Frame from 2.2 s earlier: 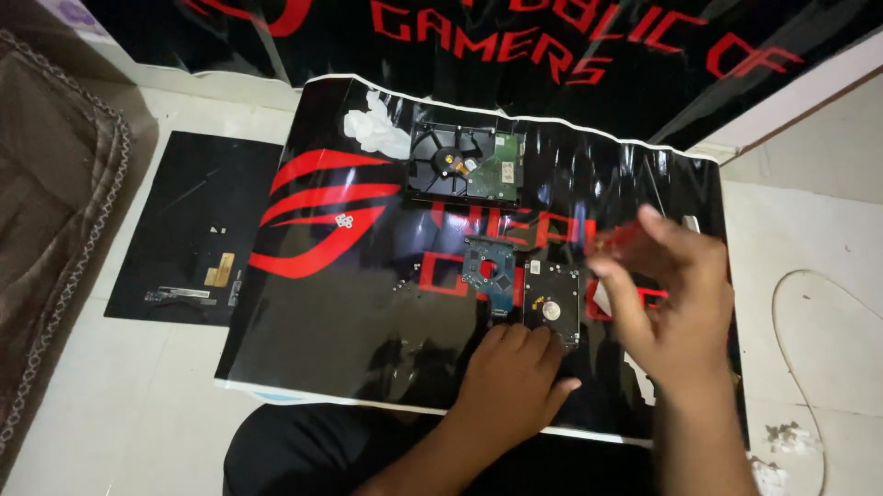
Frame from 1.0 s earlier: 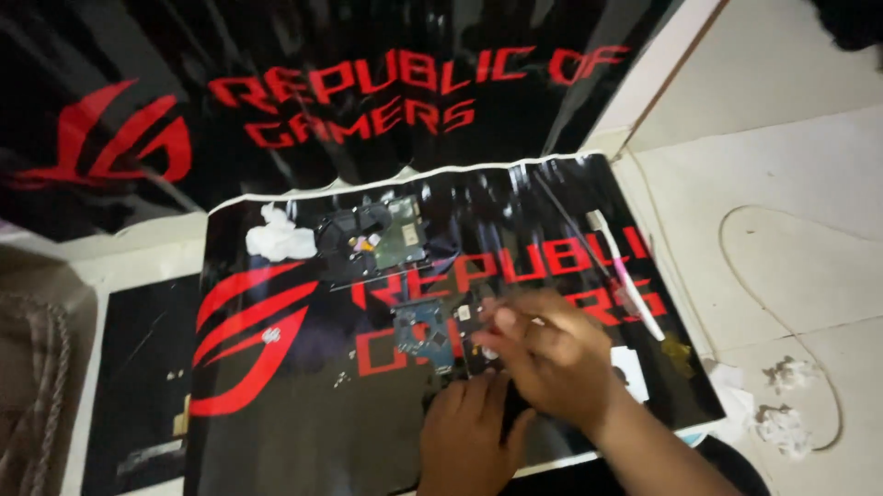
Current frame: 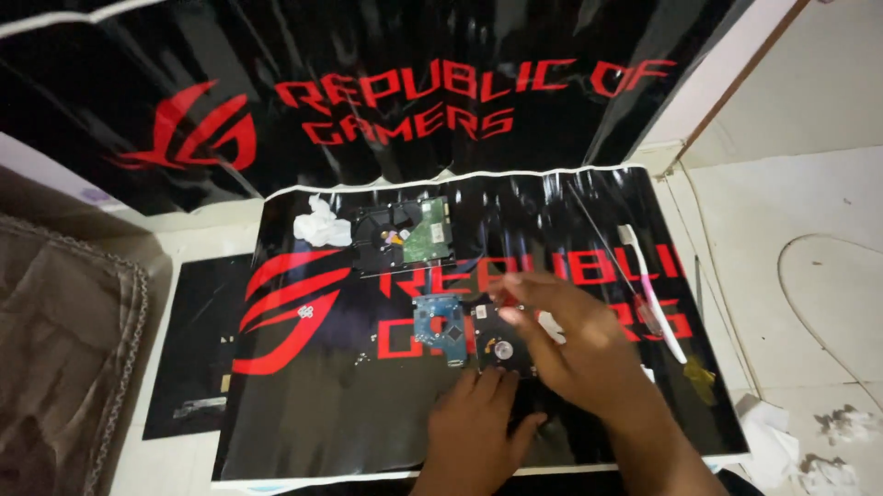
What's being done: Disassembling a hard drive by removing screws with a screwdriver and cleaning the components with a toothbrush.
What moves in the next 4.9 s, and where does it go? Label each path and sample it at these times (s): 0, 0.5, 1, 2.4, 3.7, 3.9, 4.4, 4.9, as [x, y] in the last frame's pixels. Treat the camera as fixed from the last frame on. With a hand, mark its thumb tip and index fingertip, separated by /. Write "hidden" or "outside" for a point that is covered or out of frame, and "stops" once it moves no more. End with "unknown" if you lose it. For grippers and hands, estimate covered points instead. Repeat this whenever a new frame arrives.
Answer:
red-handled screwdriver: [504, 299] [452, 280] [467, 311] [487, 312] [583, 274] stops
white and pink toothbrush: [651, 293] [651, 293] [651, 293] [651, 293] [651, 293] [632, 276] [558, 336] [553, 327]
left hand: [538, 416]/[514, 375] [528, 404]/[498, 373] [529, 408]/[506, 381] [527, 399]/[514, 383] [533, 406]/[505, 382] [533, 407]/[506, 382] [529, 406]/[507, 373] [529, 401]/[500, 363]
right hand: [506, 319]/[512, 289] [493, 322]/[467, 291] [474, 342]/[462, 320] [480, 331]/[483, 309] [635, 280]/[642, 283] [636, 287]/[646, 289] [595, 355]/[572, 330] [574, 361]/[546, 314]

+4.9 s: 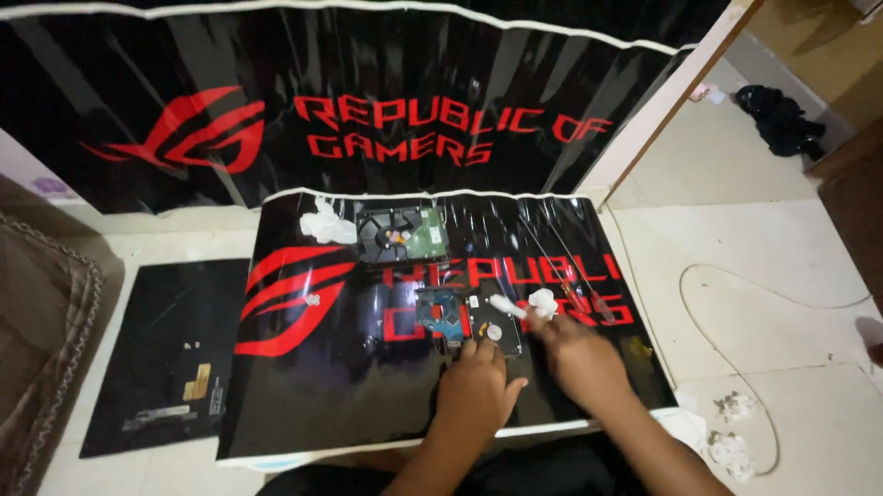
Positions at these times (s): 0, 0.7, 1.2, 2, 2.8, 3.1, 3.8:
white and pink toothbrush: [538, 321] [528, 325] [530, 331] [532, 333] [525, 331] stops
left hand: [520, 383]/[494, 354] [535, 400]/[518, 367] [669, 486]/[656, 468] [664, 478]/[655, 459] [652, 466]/[647, 449] [643, 469]/[634, 450] [642, 479]/[638, 449]
right hand: [554, 349]/[531, 311] [542, 353]/[524, 311] [537, 348]/[525, 315] [535, 346]/[520, 318] [537, 352]/[521, 321] [538, 350]/[523, 322] [536, 359]/[518, 322]

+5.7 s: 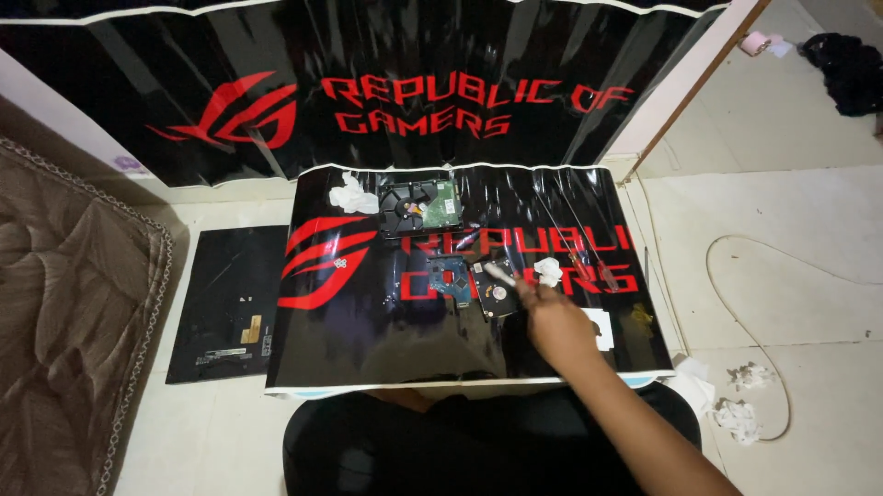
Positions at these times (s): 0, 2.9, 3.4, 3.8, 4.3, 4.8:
right hand: [536, 308]/[520, 283] [547, 303]/[534, 286] [546, 301]/[531, 281] [551, 308]/[533, 279] [550, 321]/[532, 292] [545, 315]/[527, 288]

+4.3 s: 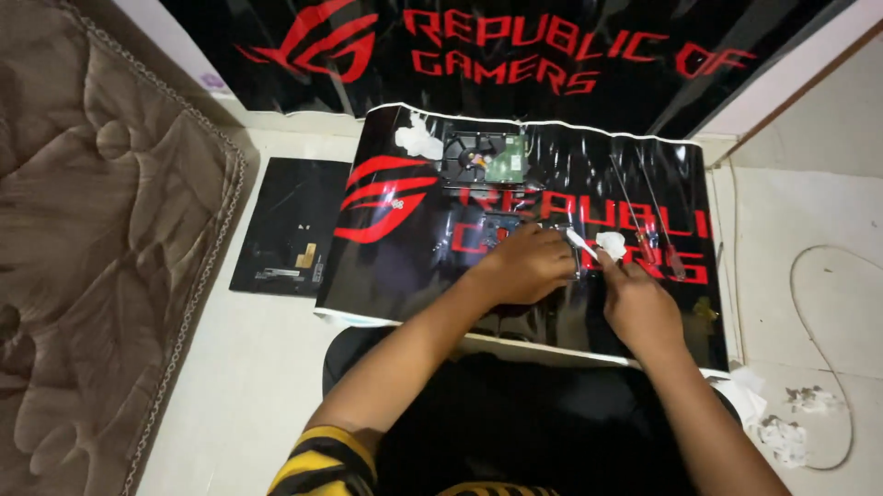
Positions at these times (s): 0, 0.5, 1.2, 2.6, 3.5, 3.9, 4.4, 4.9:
white and pink toothbrush: [604, 262] [599, 254] [616, 269] [605, 281] [602, 283] [608, 283] [604, 281] [601, 276]
blue circuit board: [501, 227] [501, 227] [501, 227] [501, 227] [501, 227] [514, 223] [512, 204] [512, 202]
left hand: [566, 283]/[569, 264] [549, 282]/[547, 260] [544, 276]/[544, 263] [543, 275]/[542, 270] [535, 261]/[535, 280] [548, 271]/[543, 266] [545, 273]/[547, 221] [546, 272]/[547, 217]
right hand: [617, 292]/[603, 258] [612, 284]/[598, 253] [623, 301]/[614, 260] [616, 316]/[609, 279] [615, 319]/[605, 282] [618, 311]/[610, 279] [618, 308]/[609, 277] [613, 307]/[602, 271]

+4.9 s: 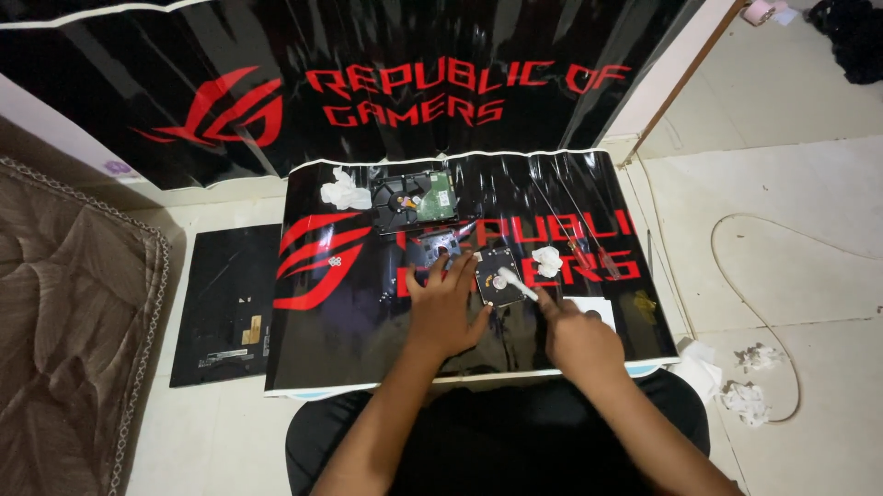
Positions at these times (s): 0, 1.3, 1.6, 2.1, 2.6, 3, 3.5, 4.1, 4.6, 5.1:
white and pink toothbrush: [539, 300] [542, 291] [538, 293] [541, 289] [552, 306] [556, 331] [538, 279] [544, 302] [555, 327] [538, 285]
right hand: [557, 329]/[540, 296] [554, 321]/[543, 285] [554, 322]/[540, 287] [558, 316]/[543, 284] [568, 335]/[557, 310] [572, 363]/[562, 323] [550, 305]/[539, 274] [559, 331]/[549, 293] [565, 361]/[561, 319] [547, 309]/[542, 276]

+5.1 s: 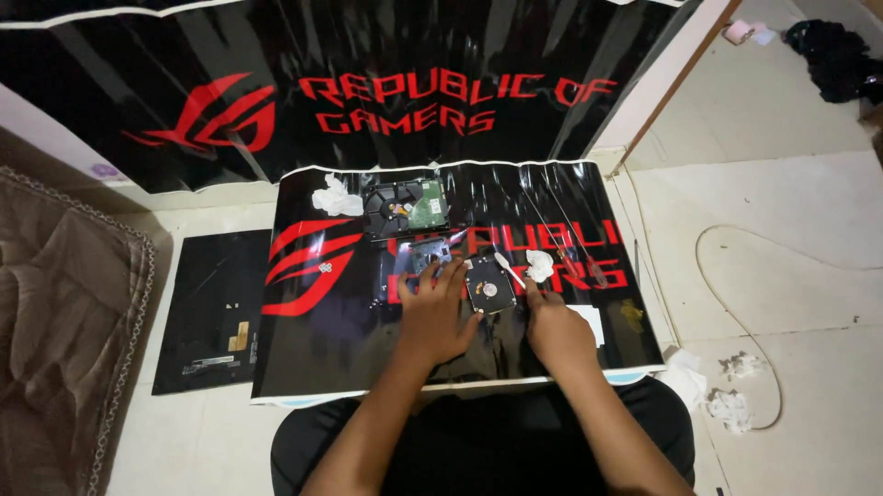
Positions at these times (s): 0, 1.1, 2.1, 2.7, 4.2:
white and pink toothbrush: [527, 289] [532, 315] [521, 334] [530, 331] [492, 300]
right hand: [536, 313]/[532, 281] [547, 355]/[538, 307] [541, 369]/[515, 316] [550, 369]/[524, 315] [510, 328]/[486, 290]

